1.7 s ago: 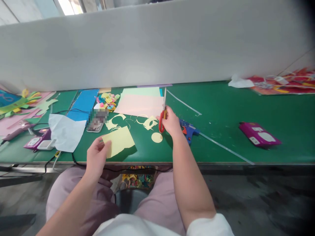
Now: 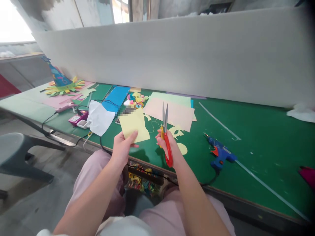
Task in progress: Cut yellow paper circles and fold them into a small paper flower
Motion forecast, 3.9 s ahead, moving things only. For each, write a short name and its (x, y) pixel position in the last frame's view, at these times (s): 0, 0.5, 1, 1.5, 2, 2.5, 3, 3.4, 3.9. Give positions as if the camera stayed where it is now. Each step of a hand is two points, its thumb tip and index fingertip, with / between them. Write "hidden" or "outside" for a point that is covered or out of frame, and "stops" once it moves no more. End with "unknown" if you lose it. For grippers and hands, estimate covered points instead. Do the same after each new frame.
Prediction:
scissors with red and yellow handles: (165, 133) (161, 134) (146, 142) (147, 141) (163, 150) (155, 162) (144, 178) (147, 176) (142, 177)
larger yellow paper piece: (134, 126) (134, 130) (116, 125) (112, 126) (129, 136) (135, 151) (133, 153) (132, 153) (126, 144)
left hand: (138, 131)/(136, 129) (136, 135)/(135, 133) (125, 132)/(121, 131) (119, 133)/(116, 131) (131, 140)/(130, 142) (134, 159)/(132, 162) (132, 161)/(132, 163) (129, 159)/(128, 159) (117, 148)/(119, 145)
right hand: (155, 137)/(158, 132) (151, 141)/(159, 130) (135, 151)/(140, 134) (139, 150)/(140, 132) (168, 165)/(156, 141) unknown

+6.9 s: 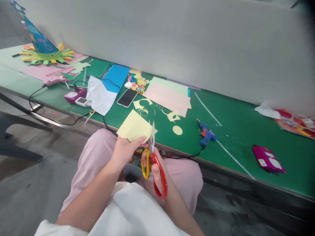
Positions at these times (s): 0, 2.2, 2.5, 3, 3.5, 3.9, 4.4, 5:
left hand: (146, 136)/(142, 135) (141, 137)/(137, 128) (143, 140)/(140, 133) (138, 131)/(135, 125) (144, 139)/(139, 131) (136, 129)/(135, 127) (145, 137)/(144, 137) (141, 128)/(140, 128)

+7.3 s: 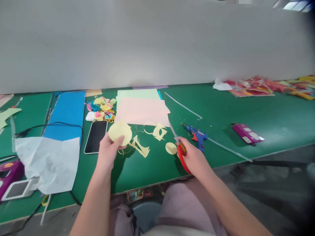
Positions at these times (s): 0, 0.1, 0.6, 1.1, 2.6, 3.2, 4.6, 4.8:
scissors with red and yellow handles: (178, 143) (170, 148) (162, 180) (176, 166) (151, 136) (144, 136) (152, 131) (143, 146)
larger yellow paper piece: (120, 133) (116, 132) (111, 134) (130, 139) (134, 141) (134, 148) (117, 134) (107, 133)
small yellow paper circle: (171, 148) (168, 148) (164, 166) (159, 164) (141, 148) (140, 152) hidden hidden
left hand: (125, 136)/(120, 129) (120, 134)/(114, 126) (115, 137)/(110, 126) (134, 143)/(133, 135) (135, 143)/(136, 135) (137, 147)/(137, 138) (114, 134)/(116, 132) (106, 134)/(107, 131)
right hand: (176, 149)/(173, 139) (173, 154)/(168, 145) (169, 185)/(159, 174) (164, 165)/(164, 156) (139, 143)/(145, 132) (138, 147)/(139, 136) (140, 140)/(146, 129) (135, 155)/(139, 139)

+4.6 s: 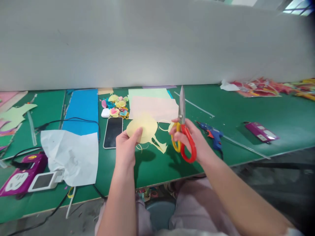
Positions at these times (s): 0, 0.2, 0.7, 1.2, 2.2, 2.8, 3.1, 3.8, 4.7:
scissors with red and yellow handles: (182, 123) (171, 139) (161, 148) (150, 152) (144, 152) (142, 152) (143, 152) (143, 153) hidden
larger yellow paper piece: (142, 127) (135, 126) (127, 126) (127, 126) (125, 126) (124, 126) (123, 126) (121, 127) (120, 127)
left hand: (142, 127)/(140, 127) (137, 126)/(133, 125) (129, 124)/(125, 123) (127, 126)/(123, 124) (128, 127)/(122, 124) (125, 127)/(121, 125) (123, 127)/(119, 125) (121, 127)/(118, 126) (120, 127)/(116, 127)
right hand: (171, 132)/(172, 123) (167, 147)/(164, 133) (152, 155)/(158, 138) (147, 170)/(146, 143) (145, 175)/(142, 142) (144, 176)/(141, 143) (143, 174)/(140, 144) (143, 171)/(140, 146) unknown

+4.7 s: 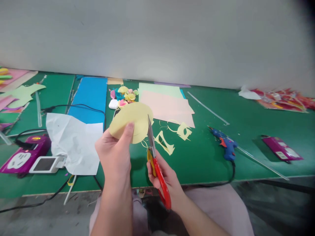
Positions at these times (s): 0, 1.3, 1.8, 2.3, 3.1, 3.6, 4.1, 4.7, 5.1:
scissors with red and yellow handles: hidden hidden (162, 156) (164, 156) (168, 156) hidden hidden (168, 151) (168, 151)
larger yellow paper piece: (131, 121) (131, 123) (135, 125) (137, 126) (141, 128) (145, 131) (149, 133) stops
small yellow paper circle: (137, 130) (137, 133) (140, 135) (143, 136) (146, 138) (149, 140) (153, 142) stops
left hand: (132, 121)/(127, 120) (132, 123)/(125, 121) (138, 125)/(131, 123) (139, 126)/(133, 124) (142, 128)/(137, 126) (148, 131)/(142, 128) (151, 133)/(147, 131) stops

